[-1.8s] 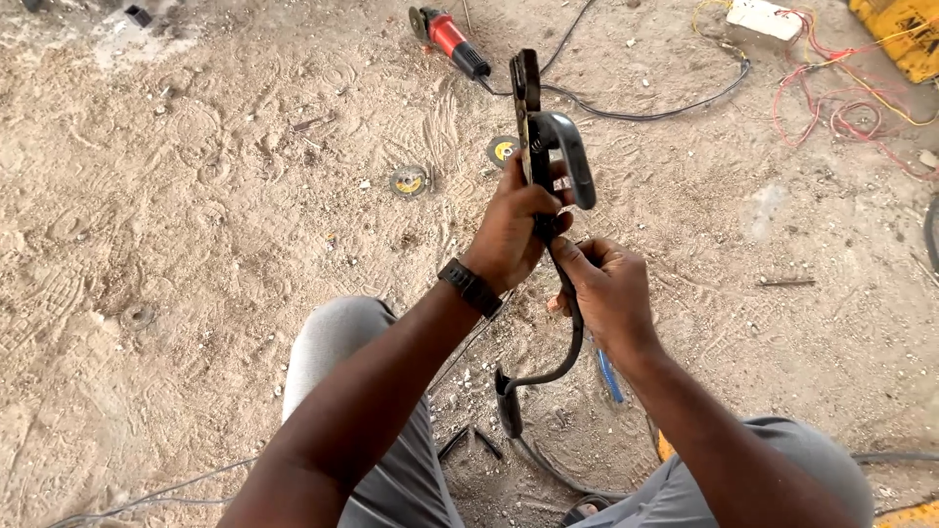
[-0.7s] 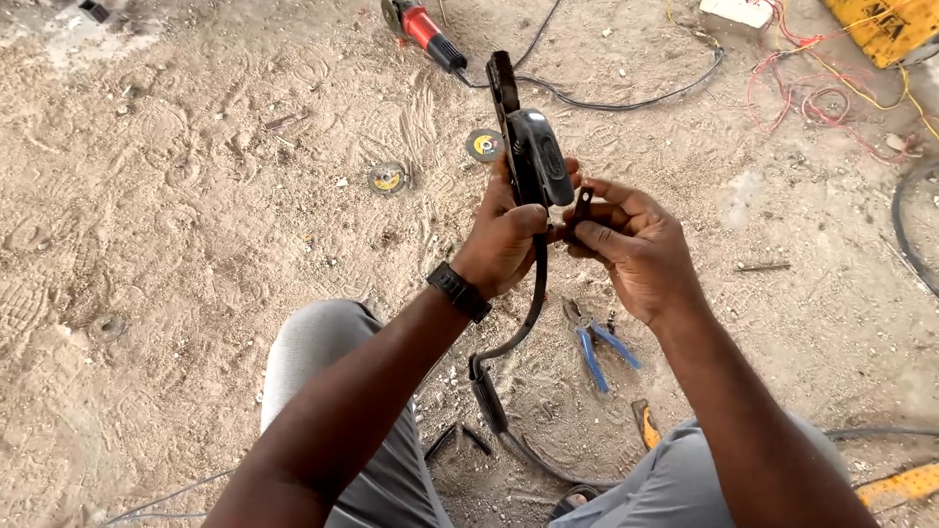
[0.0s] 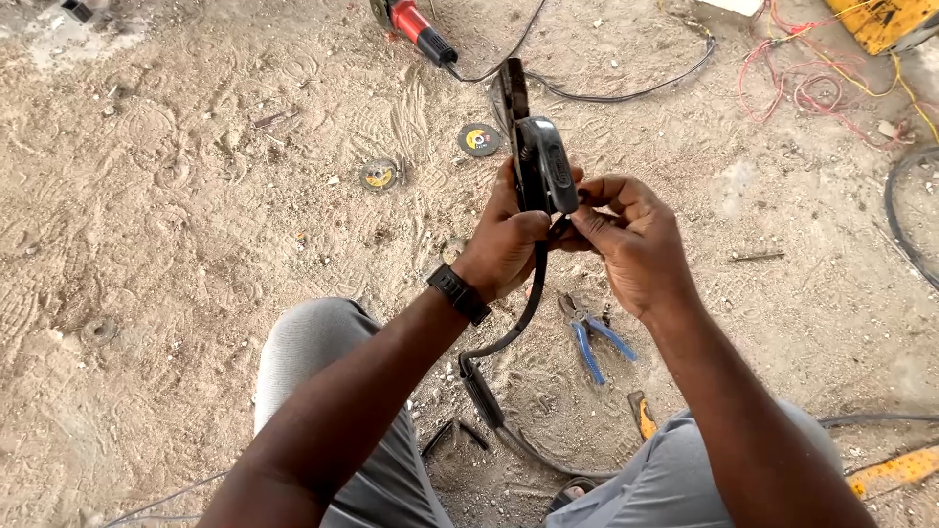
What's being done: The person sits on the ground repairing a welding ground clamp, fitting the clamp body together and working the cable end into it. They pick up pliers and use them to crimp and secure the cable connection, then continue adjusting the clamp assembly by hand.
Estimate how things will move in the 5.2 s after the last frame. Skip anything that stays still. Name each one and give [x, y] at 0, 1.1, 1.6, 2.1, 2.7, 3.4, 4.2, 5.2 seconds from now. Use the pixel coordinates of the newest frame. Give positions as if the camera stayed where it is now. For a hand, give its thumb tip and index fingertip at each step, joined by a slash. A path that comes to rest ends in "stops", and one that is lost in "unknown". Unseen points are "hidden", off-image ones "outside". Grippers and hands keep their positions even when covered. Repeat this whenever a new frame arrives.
black and brass welding clamp: [530, 154] [560, 167] [560, 167] [563, 163] [579, 167] [618, 153] [628, 160] [628, 158]
left hand: [546, 230]/[540, 144] [563, 256]/[565, 163] [555, 255]/[564, 155] [557, 254]/[568, 157] [571, 245]/[582, 167] [571, 243]/[574, 188] [559, 237]/[565, 187] [553, 225]/[557, 186]
right hand: [579, 208]/[580, 193] [568, 214]/[564, 191] [558, 213]/[559, 191] [554, 216]/[565, 190] [564, 221]/[571, 207] [593, 198]/[610, 170] stops

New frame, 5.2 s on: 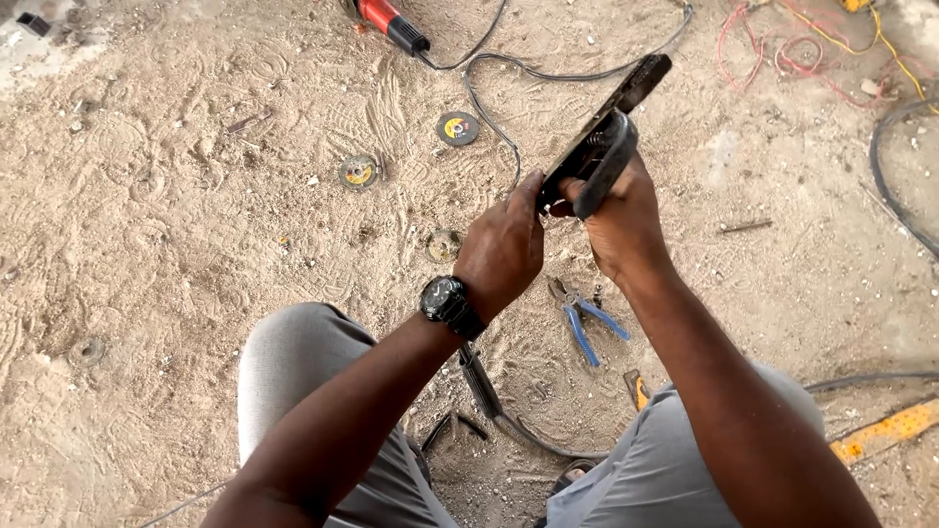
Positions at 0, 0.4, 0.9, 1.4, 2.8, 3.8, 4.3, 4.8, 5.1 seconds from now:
black and brass welding clamp: [600, 142] [607, 142] [593, 145] [535, 168] [516, 128] [527, 107] [546, 96] [558, 100] [554, 103]
thick black welding cable: [469, 356] [463, 358] [459, 366] [464, 359] [456, 343] [450, 345] [436, 359] stops
left hand: [530, 216]/[532, 176] [541, 214]/[547, 179] [543, 208]/[546, 191] [528, 194]/[541, 168] [519, 168]/[529, 179] [516, 170]/[526, 169] [521, 164]/[537, 156] [527, 169]/[537, 132] [529, 175]/[543, 158]
right hand: [565, 187]/[578, 151] [569, 185]/[587, 148] [562, 191]/[580, 153] [591, 180]/[596, 162] [622, 202]/[625, 189] [556, 128]/[553, 126] [556, 140]/[556, 134] [561, 144]/[562, 129] [562, 148]/[548, 154]

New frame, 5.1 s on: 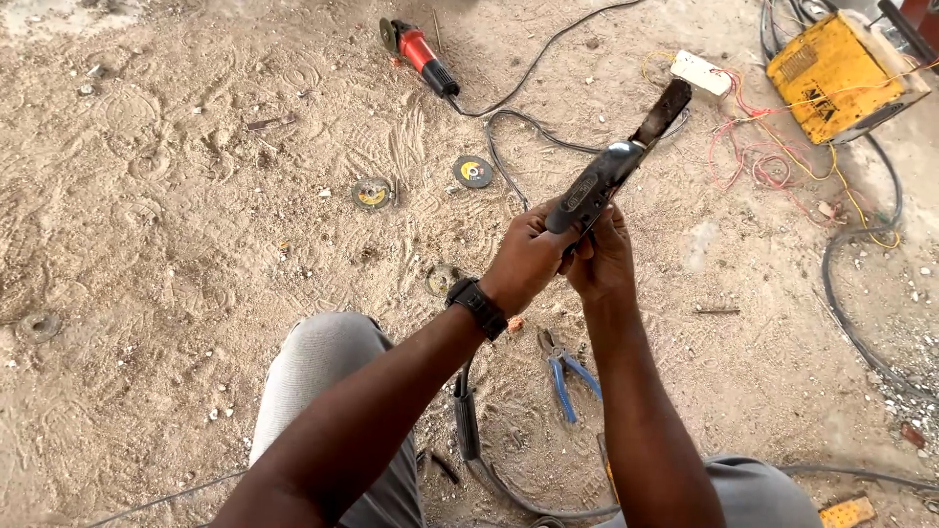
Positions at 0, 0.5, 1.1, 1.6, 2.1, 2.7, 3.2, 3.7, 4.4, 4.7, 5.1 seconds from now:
black and brass welding clamp: [609, 172] [600, 166] [574, 150] [539, 221] [568, 209] [573, 192] [559, 152] [540, 155] [570, 155] [564, 159] [578, 156]
thick black welding cable: [462, 384] [464, 384] [466, 374] [469, 374] [472, 359] [471, 352] [472, 367] [466, 376] [484, 386] [465, 372] [461, 385]
small dark bolt: [582, 359] [582, 359] [582, 359] [582, 359] [582, 359] [585, 329] [634, 316] [851, 257] [650, 206] [608, 195] hidden
left hand: [579, 228]/[591, 216] [578, 217]/[587, 191] [544, 204]/[559, 191] [548, 207]/[567, 216] [567, 216]/[583, 199] [567, 214]/[577, 204] [546, 199]/[556, 185] [528, 197]/[540, 193] [560, 209]/[560, 211] [547, 206]/[549, 189] [539, 209]/[541, 190]
right hand: [607, 211]/[593, 213] [606, 198]/[581, 206] [579, 205]/[572, 188] [628, 283]/[622, 287] [590, 345]/[585, 338] [583, 330]/[583, 336] [640, 202]/[655, 184] [844, 304]/[854, 266] [670, 228]/[672, 218] [605, 199]/[611, 185] [566, 207]/[571, 199]

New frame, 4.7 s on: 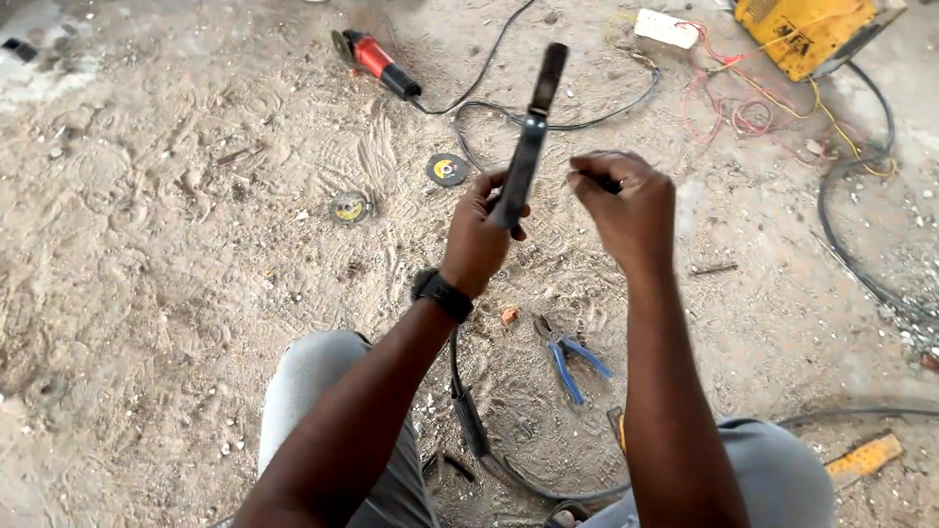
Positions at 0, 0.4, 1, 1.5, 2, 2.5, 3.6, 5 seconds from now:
black and brass welding clamp: [530, 144] [544, 139] [574, 143] [565, 150] [564, 151] [576, 147] stops
left hand: [518, 195]/[520, 176] [512, 198]/[513, 179] [530, 198]/[527, 172] [536, 207]/[544, 187] [532, 202]/[533, 181] [535, 200]/[534, 178] [528, 198]/[528, 169] [527, 196]/[541, 179]
right hand: [575, 180]/[579, 164] [537, 193]/[542, 184] [542, 184]/[550, 174] [543, 191]/[548, 178] [544, 191]/[551, 176] [538, 190]/[547, 180] [539, 186]/[553, 175] [538, 181]/[551, 173]

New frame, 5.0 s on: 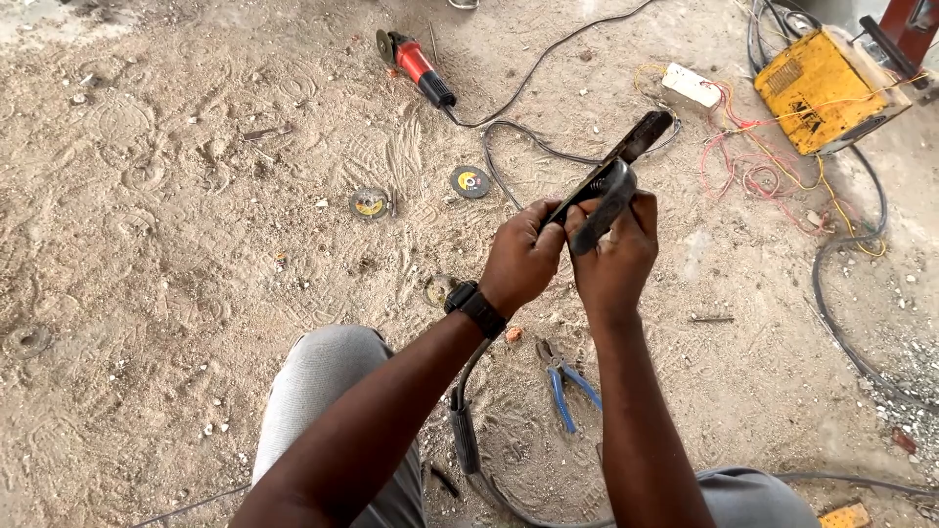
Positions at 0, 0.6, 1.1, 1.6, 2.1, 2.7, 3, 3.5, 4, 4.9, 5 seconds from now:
black and brass welding clamp: [606, 179] [581, 170] [589, 184] [584, 187] [582, 189] [565, 186] [543, 191] [551, 201] [544, 177] [528, 184] [531, 187]
thick black welding cable: [461, 384] [481, 381] [463, 380] [459, 382] [453, 380] [458, 371] [466, 363] [465, 374] [486, 364] stops
left hand: [557, 222]/[570, 208] [551, 218]/[557, 215] [552, 231]/[556, 236] [557, 228]/[565, 220] [559, 229]/[564, 210] [543, 212]/[557, 199] [530, 201]/[539, 199] [537, 214]/[540, 204] [524, 198]/[537, 193] [506, 194]/[516, 183] [514, 192]/[525, 183]
right hand: [572, 210]/[587, 204] [605, 204]/[607, 181] [595, 213]/[584, 200] [593, 209]/[587, 196] [588, 209]/[585, 191] [572, 215]/[568, 206] [552, 220]/[546, 218] [562, 217]/[560, 220] [553, 211]/[546, 210] [574, 290]/[573, 295] [570, 363]/[577, 359]

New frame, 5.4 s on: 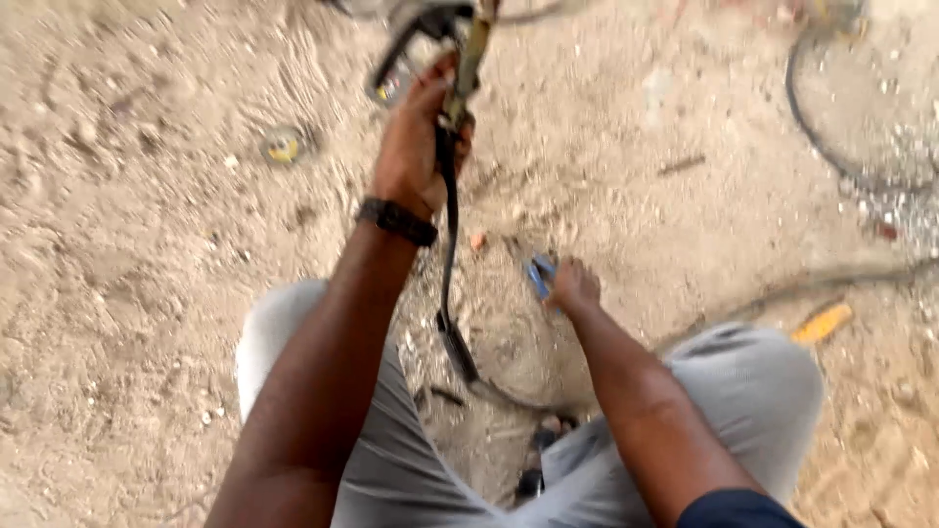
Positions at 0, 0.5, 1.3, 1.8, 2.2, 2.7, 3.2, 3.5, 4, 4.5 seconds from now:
black and brass welding clamp: [467, 51] [475, 44] [444, 51] [441, 71] [451, 78] [458, 80] [479, 97] [476, 101] [461, 105] [481, 107]
blue-handled pliers: [537, 271] [526, 270] [600, 83] [553, 121] [551, 124] [548, 138] [547, 188] [532, 197] [519, 171] [540, 221]
thick black welding cable: [446, 286] [431, 293] [426, 304] [434, 300] [429, 302] [426, 297] stops
left hand: [442, 80]/[454, 55] [467, 94]/[486, 68] [438, 102]/[450, 68] [435, 113]/[445, 84] [444, 116]/[453, 89] [444, 115]/[454, 108] [449, 128]/[462, 125] [448, 127]/[463, 128] [440, 124]/[453, 126] [447, 136]/[461, 126]
right hand: [545, 308]/[570, 264] [535, 304]/[555, 265] [582, 112]/[566, 120] [556, 157]/[565, 118] [551, 165]/[563, 130] [540, 185]/[565, 162] [555, 203]/[573, 234] [546, 214]/[563, 244] [518, 222]/[557, 210] [579, 195]/[591, 250]

